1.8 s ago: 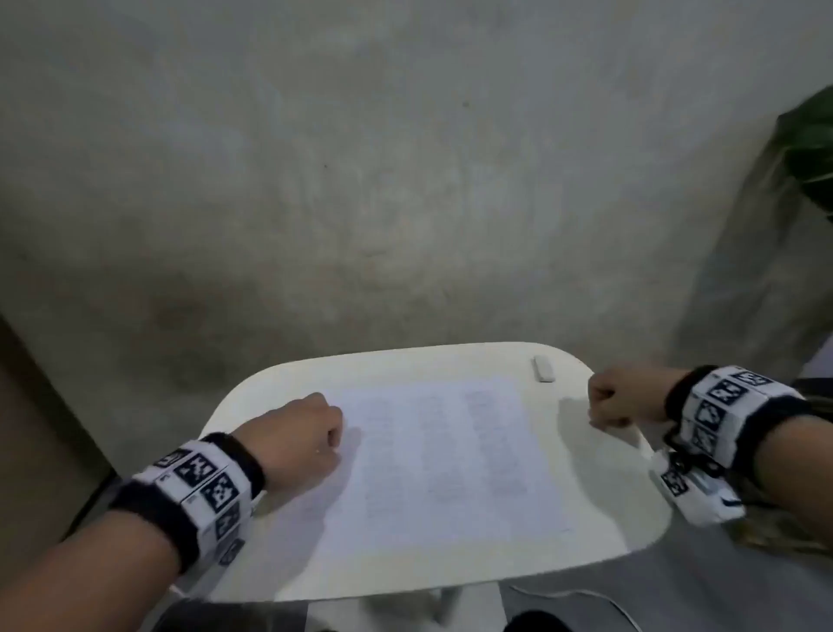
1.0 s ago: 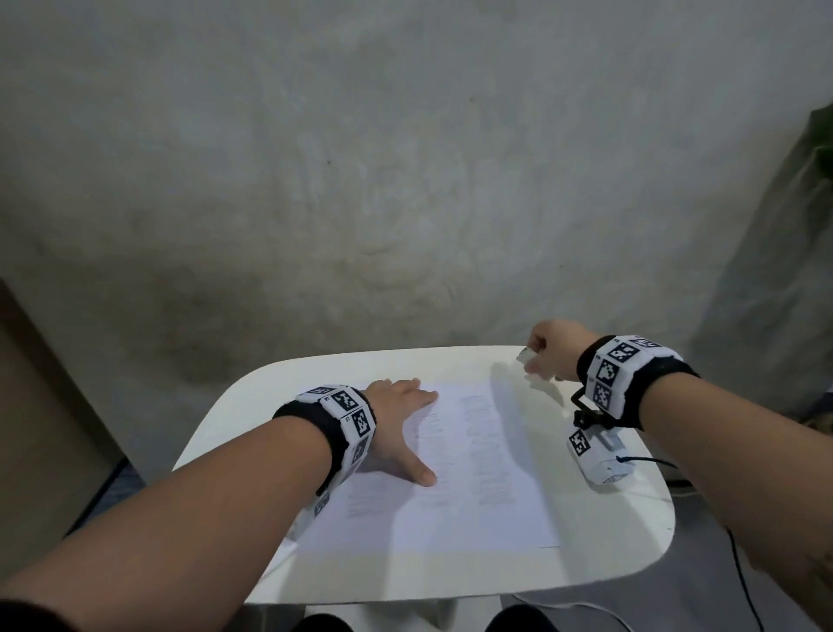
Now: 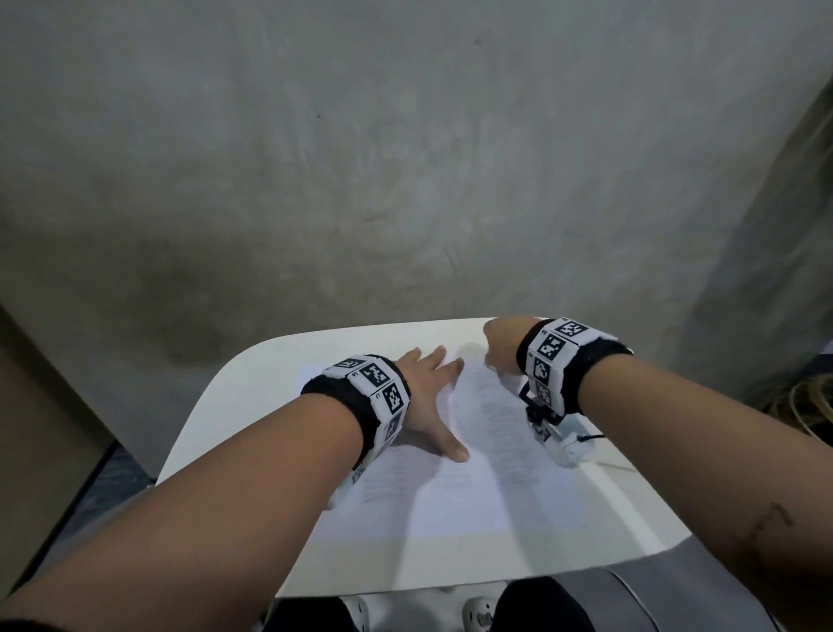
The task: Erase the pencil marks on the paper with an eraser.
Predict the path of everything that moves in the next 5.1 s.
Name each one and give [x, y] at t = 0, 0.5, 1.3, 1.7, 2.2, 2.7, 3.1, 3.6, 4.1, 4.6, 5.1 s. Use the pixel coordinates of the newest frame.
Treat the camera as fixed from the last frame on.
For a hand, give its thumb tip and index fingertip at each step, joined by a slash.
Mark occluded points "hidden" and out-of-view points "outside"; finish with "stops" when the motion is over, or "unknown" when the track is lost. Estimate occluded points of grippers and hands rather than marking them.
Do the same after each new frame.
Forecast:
right hand: [488, 360]/[489, 348] [483, 373]/[484, 363] [488, 384]/[495, 373] [503, 375]/[503, 364] [499, 386]/[495, 374] [491, 373]/[486, 363] [497, 395]/[498, 377] [500, 388]/[503, 380] [504, 389]/[512, 382] [500, 383]/[506, 390] [512, 392]/[515, 390]

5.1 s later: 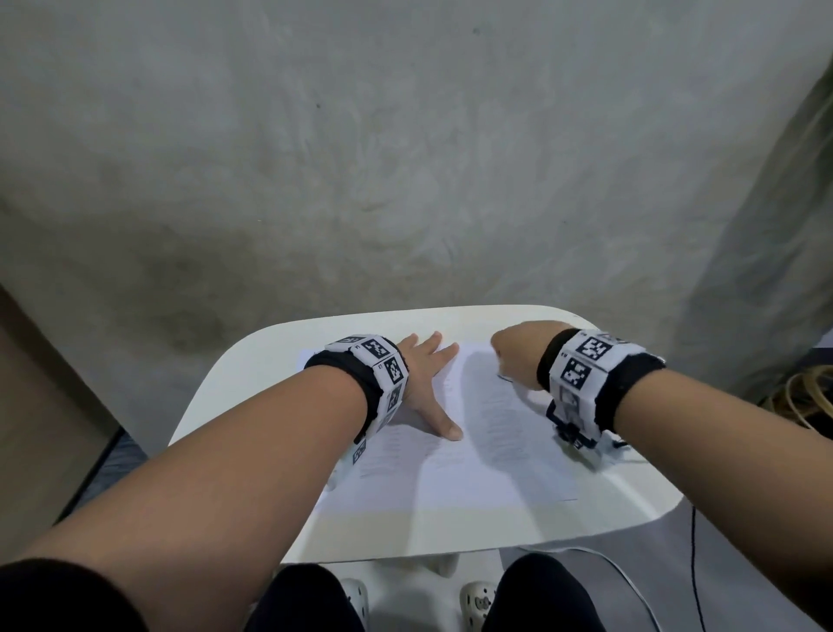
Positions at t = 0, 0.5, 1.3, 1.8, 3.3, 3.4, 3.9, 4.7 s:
small white eraser: [504, 377] [507, 382] hidden hidden hidden hidden [488, 414] [502, 402]
left hand: [455, 439]/[453, 342] [455, 439]/[453, 342] [454, 439]/[454, 341] [455, 439]/[453, 342] [471, 463]/[483, 357] stops
right hand: [507, 376]/[510, 374] [510, 372]/[519, 383] [505, 381]/[506, 377] [509, 384]/[514, 389] [499, 404]/[484, 388] [507, 396]/[513, 394] [492, 410]/[487, 387] [503, 408]/[491, 408]

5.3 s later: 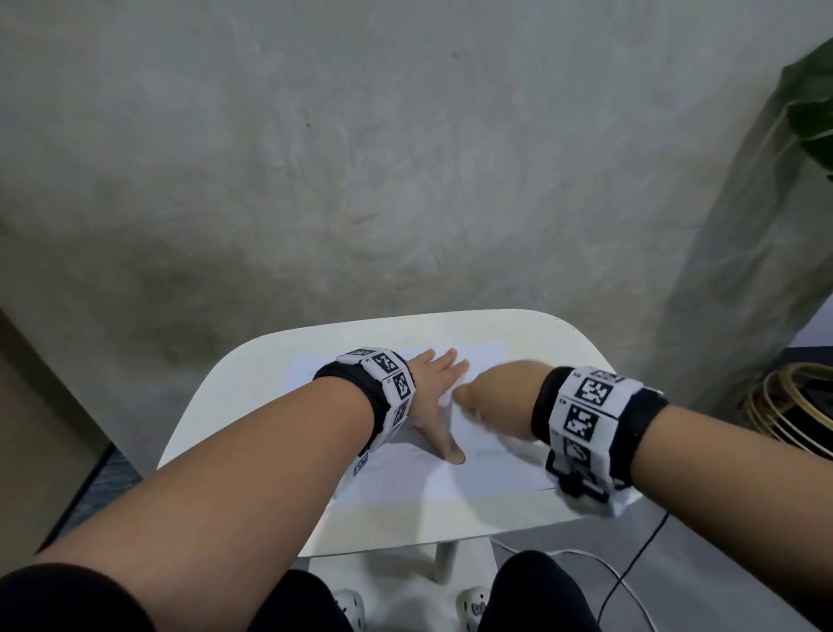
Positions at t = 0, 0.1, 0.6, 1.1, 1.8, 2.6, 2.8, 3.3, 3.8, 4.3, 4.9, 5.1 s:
small white eraser: [469, 414] [482, 413] [486, 417] [497, 415] [477, 456] [504, 440] [497, 453] [477, 402] [474, 410] [465, 433] [474, 418] [465, 443]
right hand: [494, 418]/[485, 415] [488, 419]/[481, 412] [494, 416]/[486, 417] [504, 416]/[496, 416] [494, 448]/[479, 448] [512, 436]/[507, 439] [508, 444]/[502, 446] [485, 401]/[473, 401] [479, 414]/[479, 422] [475, 427]/[466, 416] [486, 422]/[479, 415] [491, 444]/[473, 437]

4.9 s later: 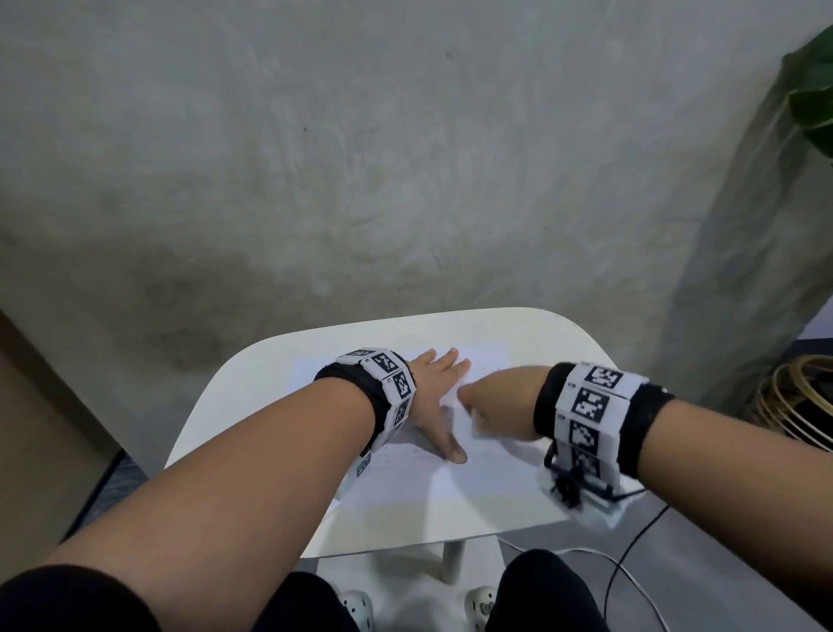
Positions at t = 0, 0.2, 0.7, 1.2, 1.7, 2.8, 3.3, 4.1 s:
small white eraser: [475, 417] [466, 443] [469, 435] [481, 409] [512, 425] [487, 392] [485, 394] [508, 405]
right hand: [487, 421]/[479, 414] [493, 444]/[474, 437] [491, 433]/[468, 417] [493, 416]/[476, 408] [523, 425]/[509, 426] [490, 398]/[475, 389] [492, 398]/[475, 382] [517, 401]/[511, 401]

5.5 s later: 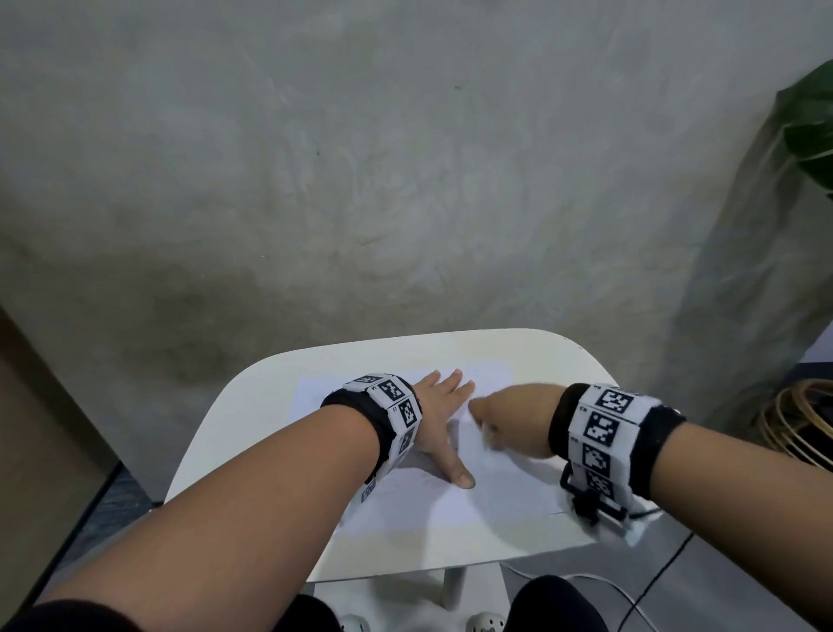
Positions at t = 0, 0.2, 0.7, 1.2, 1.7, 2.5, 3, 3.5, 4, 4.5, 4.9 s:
small white eraser: [488, 437] [517, 372] [472, 342] hidden hidden hidden [446, 377] [450, 374] [440, 391] [436, 396] [450, 386]
left hand: [463, 483]/[471, 379] [464, 483]/[468, 381] [421, 453]/[416, 364] [427, 468]/[419, 369] stops
right hand: [500, 431]/[493, 425] [511, 378]/[526, 373] [475, 345]/[482, 349] [447, 395]/[442, 385] [431, 381]/[440, 377] [443, 378]/[443, 371] [448, 376]/[446, 363] [453, 378]/[460, 371] [441, 389]/[443, 386] [438, 394]/[442, 389] [458, 393]/[462, 385]

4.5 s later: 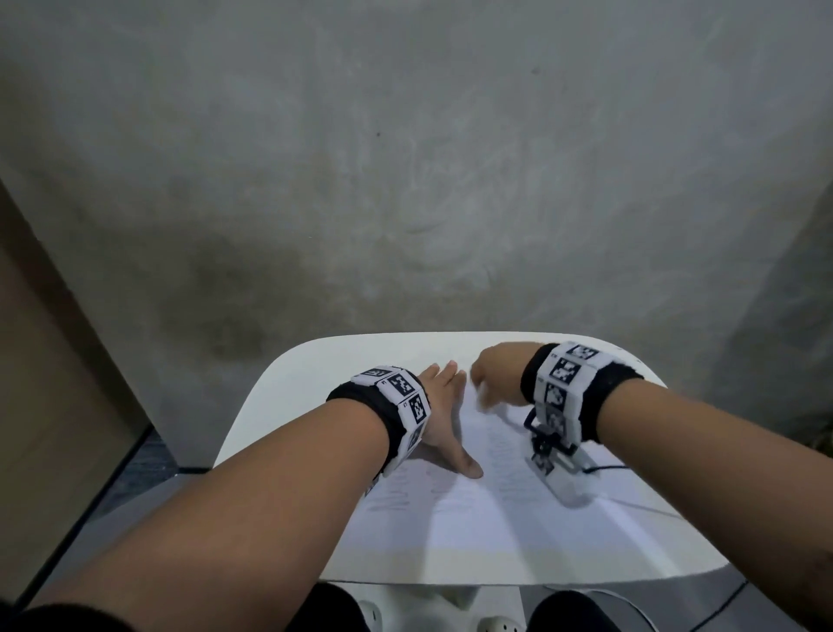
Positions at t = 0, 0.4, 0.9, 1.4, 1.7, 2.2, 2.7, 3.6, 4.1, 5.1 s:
small white eraser: [483, 399] [499, 390] [505, 394] [503, 402] [510, 402] [510, 404] [497, 403] [508, 406] [505, 411] [482, 454]
right hand: [486, 397]/[489, 391] [507, 397]/[510, 390] [503, 390]/[509, 384] [500, 398]/[506, 397] [508, 397]/[514, 394] [510, 400]/[513, 397] [498, 400]/[500, 393] [515, 399]/[512, 396] [504, 410]/[507, 403] [495, 452]/[495, 439]

